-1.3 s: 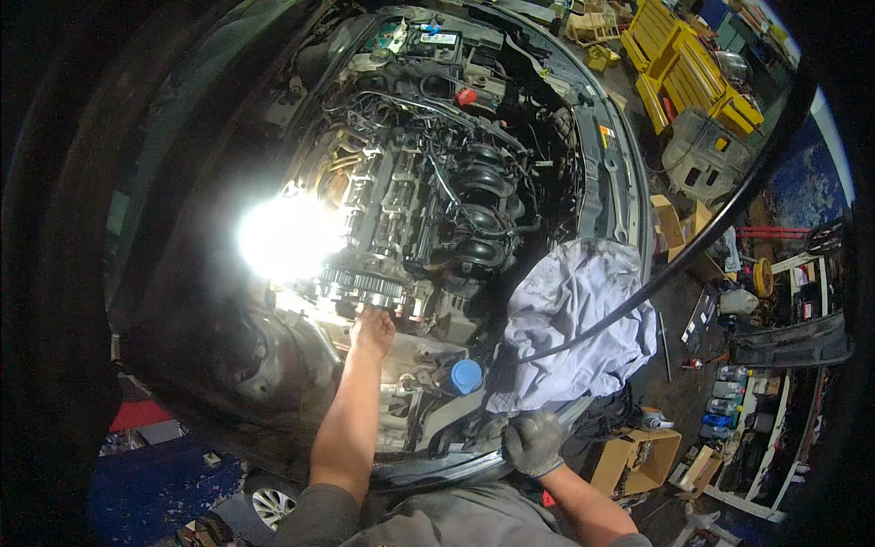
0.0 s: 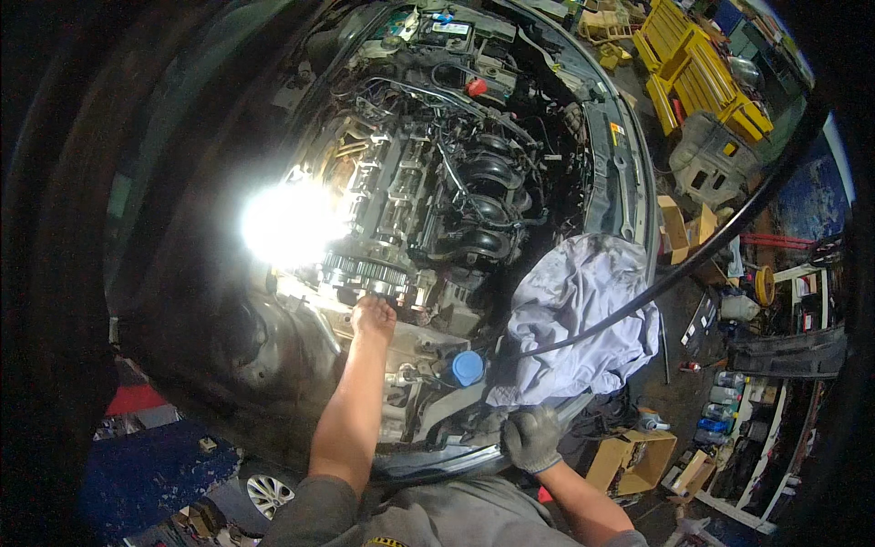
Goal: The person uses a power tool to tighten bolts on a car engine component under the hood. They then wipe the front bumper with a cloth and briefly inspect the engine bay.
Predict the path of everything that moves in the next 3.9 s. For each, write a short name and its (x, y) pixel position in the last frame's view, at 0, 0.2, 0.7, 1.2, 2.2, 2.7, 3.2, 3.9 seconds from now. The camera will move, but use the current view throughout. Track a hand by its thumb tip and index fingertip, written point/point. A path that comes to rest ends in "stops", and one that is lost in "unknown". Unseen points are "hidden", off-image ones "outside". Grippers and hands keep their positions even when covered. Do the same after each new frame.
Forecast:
left hand: (369, 294)/(372, 301) (373, 292)/(375, 299) (372, 293)/(374, 299) (373, 293)/(376, 297) (397, 382)/(396, 372) (377, 499)/(372, 487) (346, 519)/(346, 510) (333, 490)/(328, 482)
right hand: (509, 425)/(515, 422) (508, 425)/(515, 421) (509, 424)/(516, 421) (509, 424)/(517, 420) (511, 408)/(517, 408) (519, 391)/(525, 389) (450, 420)/(458, 411) (458, 413)/(466, 408)

